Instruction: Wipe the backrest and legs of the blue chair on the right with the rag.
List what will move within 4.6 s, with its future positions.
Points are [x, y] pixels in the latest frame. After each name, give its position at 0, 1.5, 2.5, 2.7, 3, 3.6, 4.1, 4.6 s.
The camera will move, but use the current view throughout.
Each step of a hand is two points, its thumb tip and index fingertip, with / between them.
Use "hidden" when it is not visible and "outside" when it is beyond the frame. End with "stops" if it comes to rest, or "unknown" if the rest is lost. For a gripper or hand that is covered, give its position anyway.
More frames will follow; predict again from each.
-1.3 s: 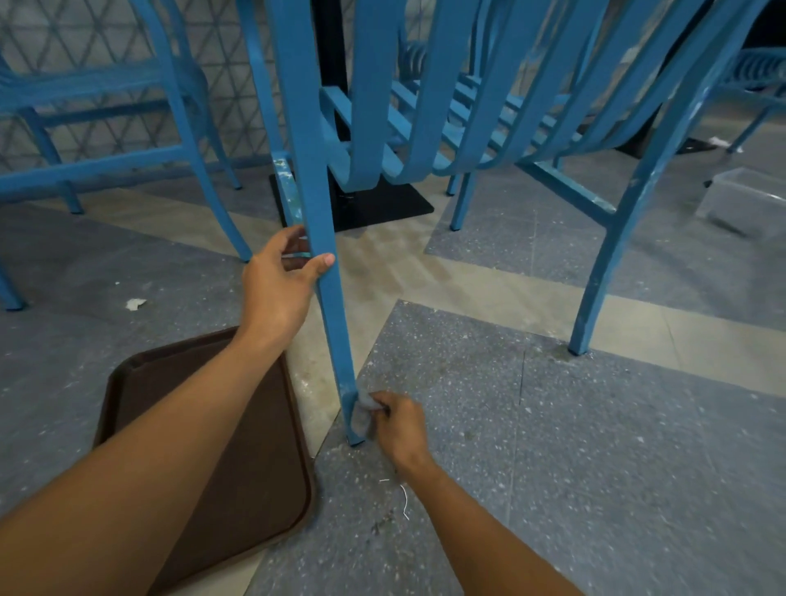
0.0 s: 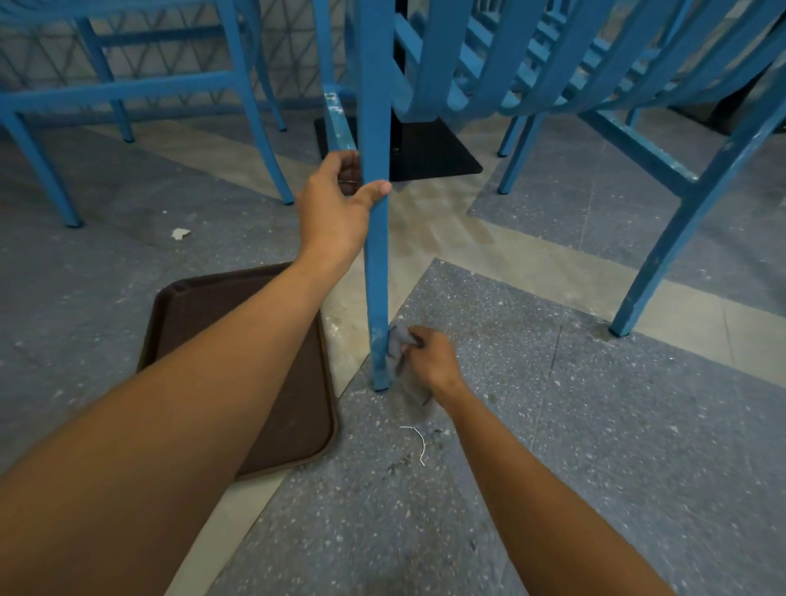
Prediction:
grey cleaning rag: [400, 350] [361, 327] [387, 358] [401, 365] [434, 387] [395, 400] [393, 406] [369, 374]
left hand: [388, 179]/[369, 157] [387, 183]/[365, 163] [375, 212]/[366, 194] [377, 211]/[367, 195] [378, 211]/[367, 195] [378, 211]/[365, 193] [376, 211]/[364, 194] [380, 258]/[354, 270]
right hand: [416, 345]/[400, 347] [371, 339]/[362, 330] [390, 393]/[388, 394] [404, 410]/[393, 405] [435, 355]/[436, 344] [400, 367]/[391, 366] [396, 378]/[392, 377] [385, 390]/[367, 378]

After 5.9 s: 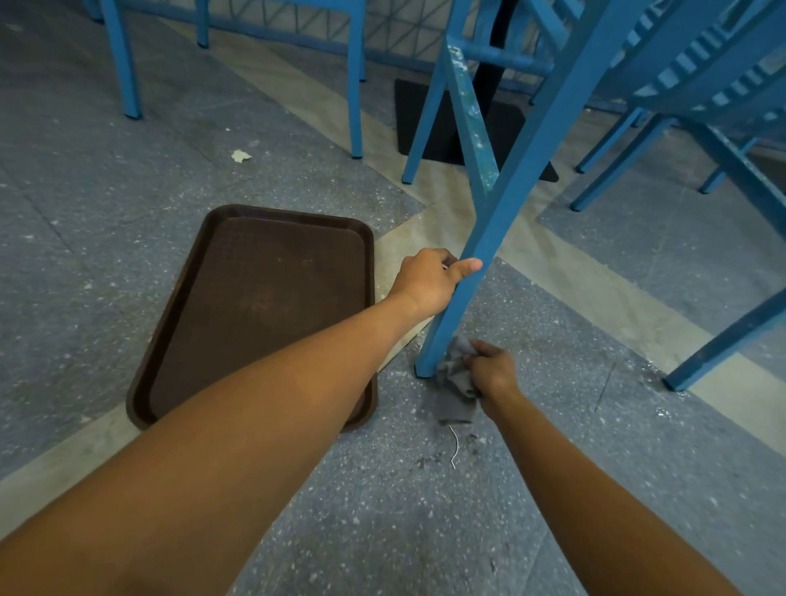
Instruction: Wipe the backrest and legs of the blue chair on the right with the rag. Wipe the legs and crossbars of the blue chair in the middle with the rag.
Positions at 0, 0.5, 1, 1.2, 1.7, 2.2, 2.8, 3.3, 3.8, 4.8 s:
grey cleaning rag: [456, 382] [421, 388] [433, 343] [441, 319] [435, 269] [401, 204] [411, 121] [429, 49] [418, 50] [466, 42]
left hand: [479, 255]/[457, 273] [481, 258]/[459, 274] [454, 255]/[447, 250] [428, 231]/[429, 239] [374, 176]/[366, 184] [356, 141]/[367, 131] outside outside outside [460, 10]/[463, 8]
right hand: [469, 363]/[456, 345] [438, 368]/[435, 365] [440, 333]/[433, 325] [452, 314]/[446, 297] [463, 238]/[473, 216] [429, 186]/[428, 161] [437, 109]/[433, 78] [460, 34]/[463, 9] [443, 37]/[447, 17] [474, 36]/[478, 42]

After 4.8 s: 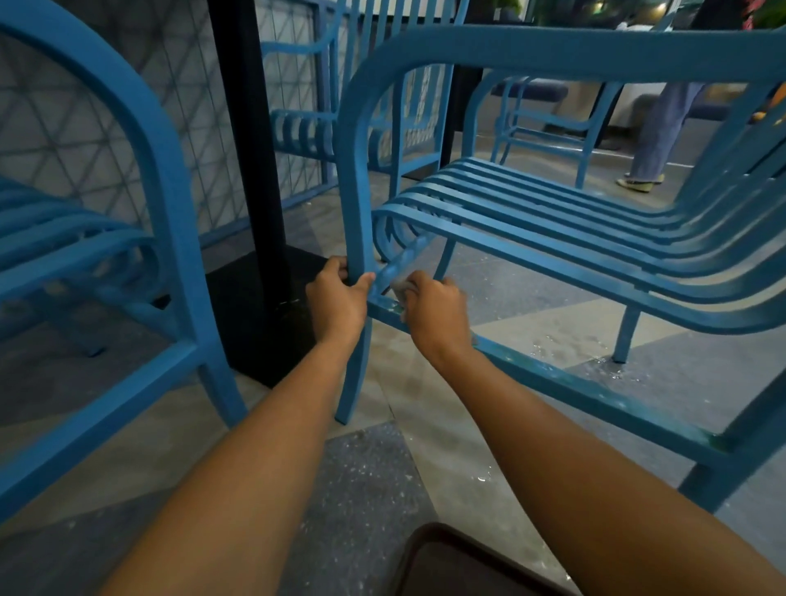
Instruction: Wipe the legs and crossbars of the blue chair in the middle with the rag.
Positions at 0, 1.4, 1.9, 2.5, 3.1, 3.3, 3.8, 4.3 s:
grey cleaning rag: [402, 292] [438, 320] [454, 318] [404, 299] [464, 335] [467, 347] [465, 329] [439, 324]
left hand: [370, 270]/[358, 262] [368, 273]/[358, 262] [367, 276]/[354, 277] [366, 278]/[355, 279] [343, 292]/[353, 269] [344, 292]/[353, 268] [362, 290]/[351, 267] [394, 330]/[411, 292]
right hand: [414, 286]/[411, 284] [414, 343]/[394, 324] [463, 275]/[452, 265] [399, 315]/[375, 305] [415, 360]/[410, 346] [432, 383]/[425, 372] [459, 276]/[444, 267] [456, 339]/[426, 320]

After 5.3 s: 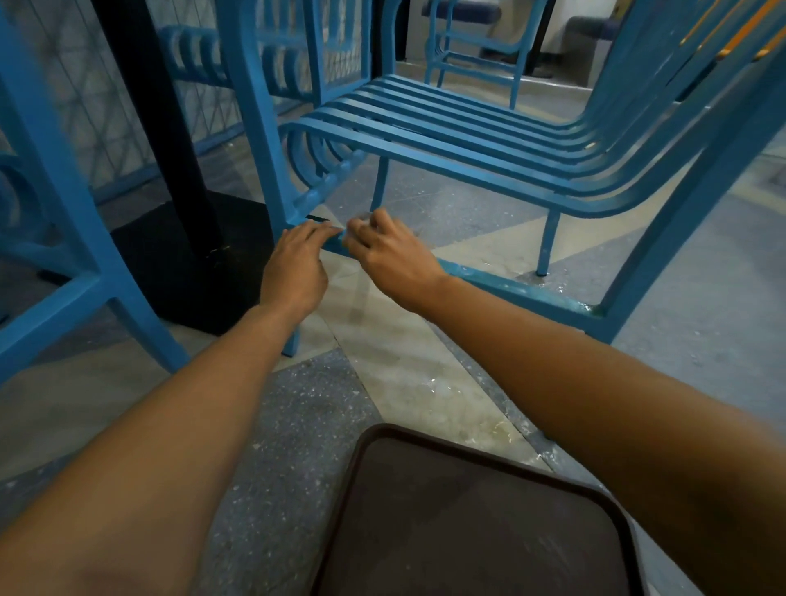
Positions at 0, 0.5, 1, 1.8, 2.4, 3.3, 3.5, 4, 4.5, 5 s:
grey cleaning rag: [365, 221] [410, 255] [429, 252] [385, 245] [401, 255] [348, 234] [357, 248] [458, 279] [461, 286] [444, 264]
left hand: [312, 256]/[334, 221] [307, 257]/[331, 221] [307, 256]/[333, 223] [312, 259]/[334, 223] [311, 260]/[333, 223] [310, 260]/[334, 220] [311, 260]/[335, 220] [322, 259]/[340, 219] [389, 274]/[398, 236] [377, 269]/[406, 241]
right hand: [366, 249]/[352, 230] [374, 285]/[369, 267] [395, 271]/[389, 252] [392, 250]/[371, 233] [408, 268]/[392, 251] [354, 236]/[340, 223] [361, 254]/[345, 232] [429, 308]/[422, 291] [443, 262]/[440, 234] [444, 278]/[425, 253]

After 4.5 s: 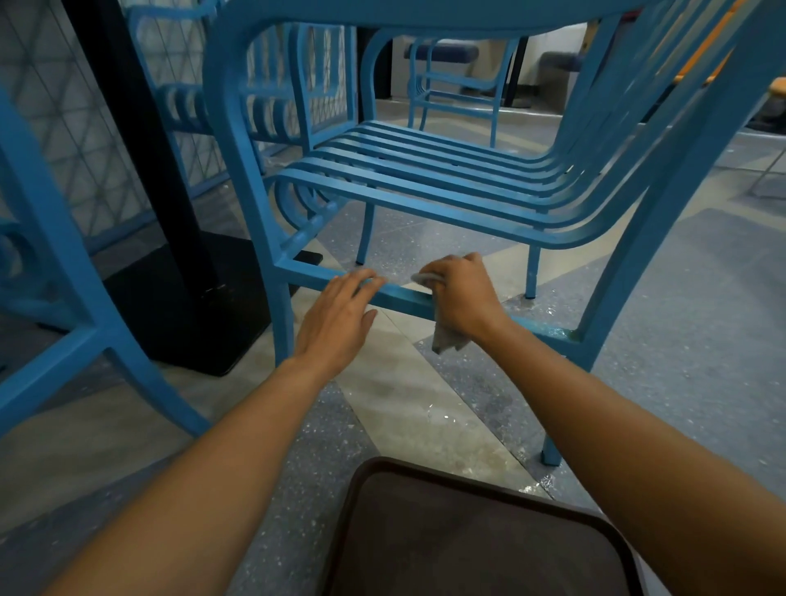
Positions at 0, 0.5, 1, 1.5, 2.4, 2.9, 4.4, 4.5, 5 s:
grey cleaning rag: [443, 317] [425, 297] [470, 327] [492, 315] [461, 307] [478, 331] [505, 340] [504, 340] [515, 346]
left hand: [373, 309]/[380, 273] [362, 305]/[389, 277] [362, 304]/[389, 279] [364, 304]/[389, 278] [365, 308]/[388, 280] [378, 319]/[393, 282] [411, 326]/[434, 299] stops
right hand: [424, 296]/[420, 269] [426, 311]/[407, 288] [442, 345]/[431, 322] [476, 262]/[468, 257] [474, 333]/[453, 296] [495, 376]/[470, 329] [511, 361]/[504, 338] [515, 370]/[507, 342] [521, 354]/[518, 324]

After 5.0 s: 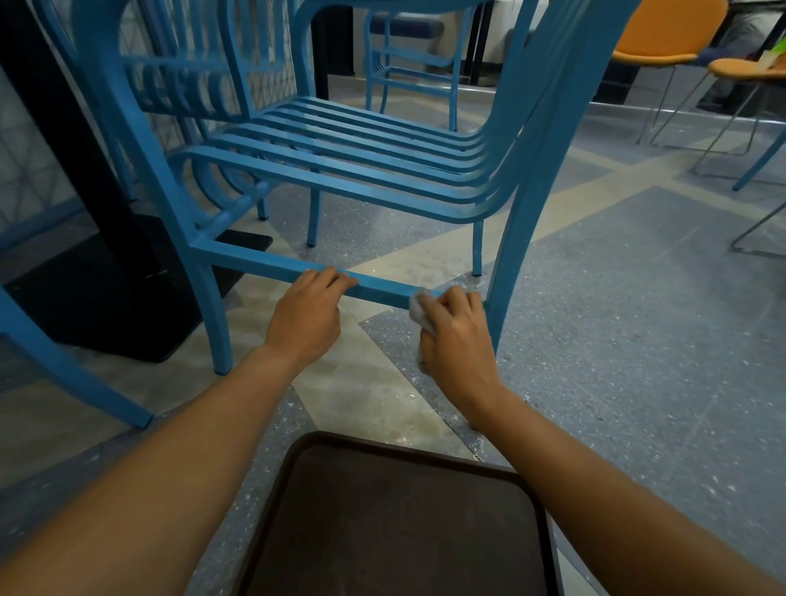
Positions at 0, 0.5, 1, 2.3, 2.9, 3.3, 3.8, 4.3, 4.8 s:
grey cleaning rag: [422, 317] hidden hidden [456, 314] [463, 339] [496, 310] [491, 315] [487, 318] [484, 322]
left hand: [330, 300]/[353, 272] [328, 302]/[351, 274] [332, 301]/[353, 271] [388, 330]/[396, 276] stops
right hand: [428, 325]/[424, 297] [390, 287]/[394, 268] [405, 302]/[411, 276] [464, 329]/[459, 308] [472, 351]/[466, 331] [498, 308]/[500, 282] [460, 310]/[468, 293] [483, 358]/[483, 350] [488, 324]/[486, 308]

